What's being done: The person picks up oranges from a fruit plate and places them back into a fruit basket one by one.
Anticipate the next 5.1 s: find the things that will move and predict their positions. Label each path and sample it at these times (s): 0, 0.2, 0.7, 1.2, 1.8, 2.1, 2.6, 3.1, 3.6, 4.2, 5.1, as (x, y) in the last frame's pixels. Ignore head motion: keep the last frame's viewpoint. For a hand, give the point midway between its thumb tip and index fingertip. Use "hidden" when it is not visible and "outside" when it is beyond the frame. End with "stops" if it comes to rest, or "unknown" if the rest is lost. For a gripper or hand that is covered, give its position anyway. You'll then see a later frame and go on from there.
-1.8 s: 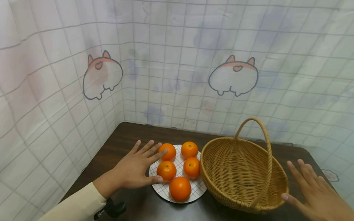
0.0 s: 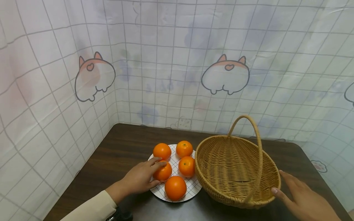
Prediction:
orange: (162, 171) (163, 171) (164, 169) (168, 163) (179, 160) (182, 159) (189, 157) (195, 155) (204, 158) (210, 160) (234, 174)
left hand: (164, 171) (164, 170) (166, 169) (169, 164) (179, 161) (182, 159) (188, 155) (194, 153) (202, 155) (208, 158) (200, 160)

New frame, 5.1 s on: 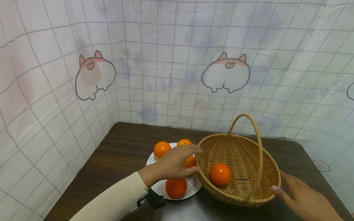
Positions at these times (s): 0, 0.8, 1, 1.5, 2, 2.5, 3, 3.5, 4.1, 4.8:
orange: (176, 187) (176, 187) (176, 187) (176, 187) (176, 187) (176, 186) (176, 186) (176, 183) (179, 176) (182, 167)
left hand: (199, 158) (185, 165) (181, 166) (176, 172) (175, 178) (177, 181) (177, 181) (176, 179) (179, 172) (181, 165)

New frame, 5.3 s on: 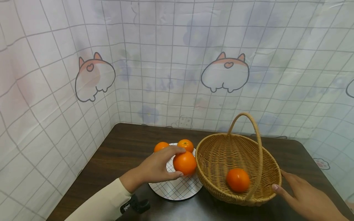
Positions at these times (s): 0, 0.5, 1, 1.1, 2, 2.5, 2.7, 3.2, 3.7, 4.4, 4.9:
orange: (184, 163) (187, 160) (190, 158) (191, 158) (200, 157) (205, 159) (239, 168) stops
left hand: (184, 161) (186, 158) (189, 156) (190, 156) (200, 155) (203, 156) (202, 155) (198, 155) (188, 157) (173, 152) (167, 150)

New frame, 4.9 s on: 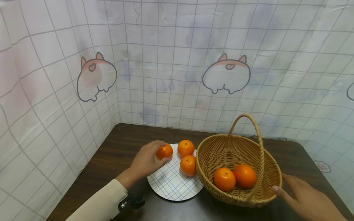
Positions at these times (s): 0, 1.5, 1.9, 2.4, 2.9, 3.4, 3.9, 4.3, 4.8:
orange: (164, 152) (165, 152) (165, 152) (164, 154) (164, 153) (168, 150) (176, 149) (180, 148) (187, 148)
left hand: (168, 151) (166, 148) (166, 149) (167, 150) (166, 150) (170, 148) (177, 148) (182, 148) (188, 148)

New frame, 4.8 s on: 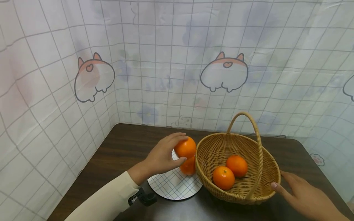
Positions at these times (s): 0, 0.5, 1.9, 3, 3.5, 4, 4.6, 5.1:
orange: (185, 147) (192, 147) (227, 160) stops
left hand: (186, 147) (193, 147) (196, 149) (184, 158) (184, 160) (187, 161) (186, 162) (183, 160)

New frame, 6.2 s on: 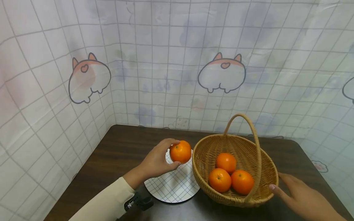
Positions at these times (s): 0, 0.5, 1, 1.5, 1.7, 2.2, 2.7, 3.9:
orange: (180, 152) (183, 150) (188, 149) (194, 149) (196, 149) (212, 161) stops
left hand: (179, 152) (181, 150) (186, 148) (191, 148) (194, 148) (193, 148) (186, 147) (183, 147)

